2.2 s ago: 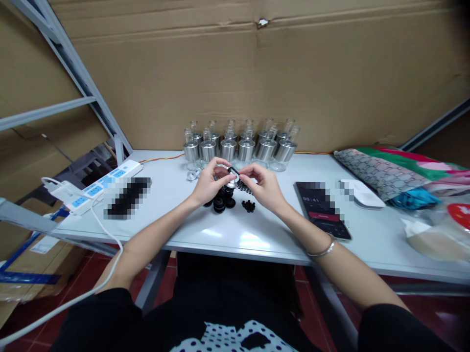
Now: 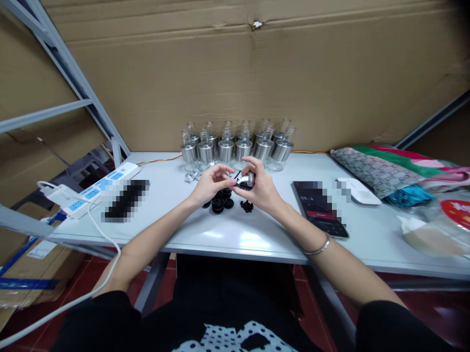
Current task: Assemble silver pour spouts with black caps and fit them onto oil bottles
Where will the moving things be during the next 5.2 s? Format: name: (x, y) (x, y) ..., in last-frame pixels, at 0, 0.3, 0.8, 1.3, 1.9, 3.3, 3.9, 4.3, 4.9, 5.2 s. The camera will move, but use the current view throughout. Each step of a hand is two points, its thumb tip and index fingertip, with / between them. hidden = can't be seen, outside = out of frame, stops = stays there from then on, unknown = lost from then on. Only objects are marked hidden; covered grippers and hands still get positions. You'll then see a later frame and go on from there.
glass oil bottle with steel sleeve: (189, 154) (189, 154) (189, 154) (189, 154) (189, 154) (242, 207) (246, 212) stops
silver pour spout with black cap: (242, 180) (243, 181) (244, 182) (243, 186) (246, 184) (265, 170) (272, 163) (275, 156) (264, 169) (265, 170)
left hand: (238, 182)/(233, 174) (240, 184)/(234, 177) (238, 184)/(240, 176) (235, 189)/(240, 181) (227, 169)/(230, 164) (250, 226)/(246, 199) (252, 230)/(247, 203) stops
right hand: (233, 186)/(240, 159) (235, 187)/(240, 159) (235, 186)/(242, 162) (234, 191)/(245, 179) (237, 185)/(246, 181) (251, 166)/(258, 167) (288, 137)/(266, 156) (295, 126)/(267, 149) (276, 140)/(261, 162) (278, 141)/(261, 167)

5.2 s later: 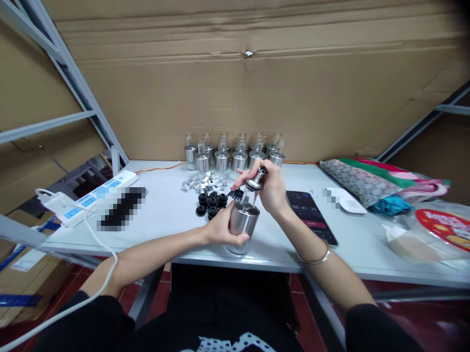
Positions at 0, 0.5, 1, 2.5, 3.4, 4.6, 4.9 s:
glass oil bottle with steel sleeve: (243, 221) (244, 222) (238, 217) (186, 162) stops
silver pour spout with black cap: (256, 181) (257, 185) (245, 176) (183, 138) stops
left hand: (248, 239)/(243, 212) (248, 242)/(247, 210) (240, 233)/(239, 204) (186, 172)/(179, 157) (201, 179)/(201, 177) (197, 174)/(198, 177) (196, 174)/(196, 177)
right hand: (266, 155)/(252, 178) (265, 159)/(252, 182) (272, 165)/(257, 171) (257, 166)/(253, 172) (259, 165)/(256, 170) (254, 169)/(252, 173) (254, 169)/(252, 174)

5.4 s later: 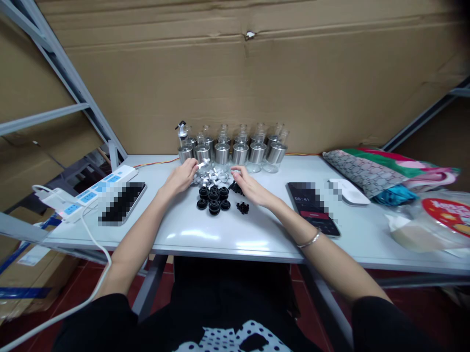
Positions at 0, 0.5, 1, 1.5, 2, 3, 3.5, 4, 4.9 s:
silver pour spout: (201, 166) (203, 165) (225, 177) (226, 182) (225, 184) (222, 181) (224, 183) (226, 184) (228, 183)
small black spout tip: hidden hidden hidden hidden hidden (235, 194) (233, 187) (232, 187) (238, 175)
left hand: (198, 166)/(198, 168) (199, 165)/(201, 168) (217, 177)/(221, 178) (217, 180)/(226, 171) (231, 193)/(234, 178) (225, 190)/(227, 175) (228, 190)/(230, 176) (232, 193)/(231, 182) (228, 190)/(232, 181)
right hand: (232, 173)/(230, 169) (221, 184)/(221, 170) (233, 175)/(228, 170) (231, 186)/(229, 179) (229, 184)/(232, 181) (236, 199)/(236, 202) (237, 194)/(236, 197) (230, 187)/(232, 190) (238, 169)/(241, 175)

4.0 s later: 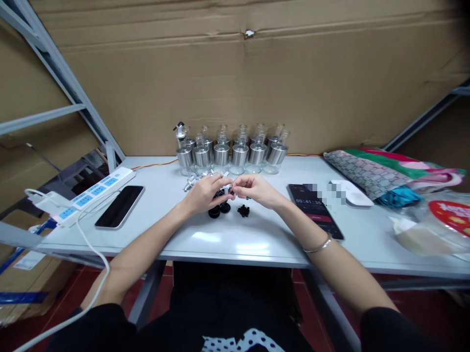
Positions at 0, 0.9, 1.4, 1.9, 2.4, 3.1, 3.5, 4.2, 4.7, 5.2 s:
silver pour spout: (225, 187) (228, 185) (229, 185) (228, 187) (229, 186) (229, 186) (231, 187) (231, 186) (239, 176) (244, 178)
small black spout tip: (232, 190) (238, 178) (236, 180) (236, 180) (237, 180) (238, 179) (237, 180) (239, 179) hidden hidden
left hand: (232, 196)/(231, 184) (228, 193)/(232, 183) (224, 191)/(232, 187) (222, 191)/(228, 191) (223, 190)/(226, 188) (225, 190)/(229, 183) (227, 192)/(230, 186) (224, 189)/(223, 184) (226, 192)/(229, 187) (224, 193)/(227, 193)
right hand: (230, 190)/(233, 193) (238, 171)/(241, 177) (237, 173)/(241, 179) (236, 174)/(241, 181) (237, 173)/(240, 179) (237, 172)/(241, 179) (237, 175)/(241, 180) (242, 168)/(233, 179) (248, 161)/(242, 170) (252, 155)/(244, 172)

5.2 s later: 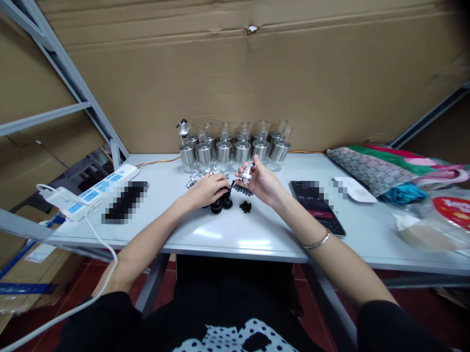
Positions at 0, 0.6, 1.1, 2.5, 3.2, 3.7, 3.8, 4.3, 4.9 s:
round black cap: (224, 191) (227, 186) (223, 174) (231, 173) (230, 176) (232, 180) stops
left hand: (227, 189)/(229, 189) (227, 185)/(228, 185) (224, 175)/(221, 172) (226, 180)/(227, 176) (225, 181)/(227, 179) (229, 187)/(227, 185) (229, 186)/(227, 184) (229, 189)/(238, 170) (229, 187)/(239, 173)
right hand: (254, 151)/(246, 168) (246, 157)/(242, 172) (243, 159)/(240, 174) (246, 157)/(241, 172) (248, 154)/(244, 171) (256, 152)/(247, 162) (254, 154)/(244, 163) (247, 158)/(242, 167) (245, 160)/(240, 168)

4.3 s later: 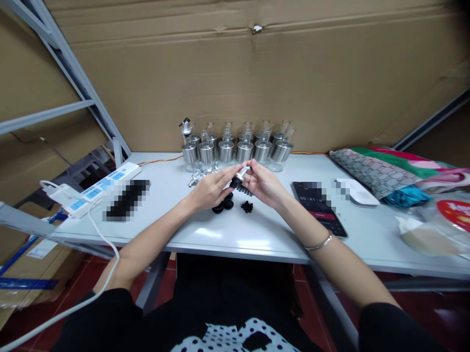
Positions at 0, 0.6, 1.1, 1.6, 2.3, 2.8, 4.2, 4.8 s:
silver pour spout: (242, 173) (240, 174) (239, 176) (238, 173) (230, 183) (230, 185) (231, 184) (230, 170)
left hand: (231, 189)/(240, 169) (231, 186)/(241, 173) (229, 185)/(238, 174) (228, 182)/(237, 167) (229, 181)/(230, 171) (229, 183)/(220, 186) (229, 183)/(224, 185) (227, 183)/(230, 172)
right hand: (250, 158)/(244, 166) (247, 160)/(243, 168) (245, 161)/(242, 169) (246, 160)/(240, 168) (233, 180)/(230, 173) (233, 183)/(231, 176) (233, 186)/(234, 177) (232, 182)/(235, 174)

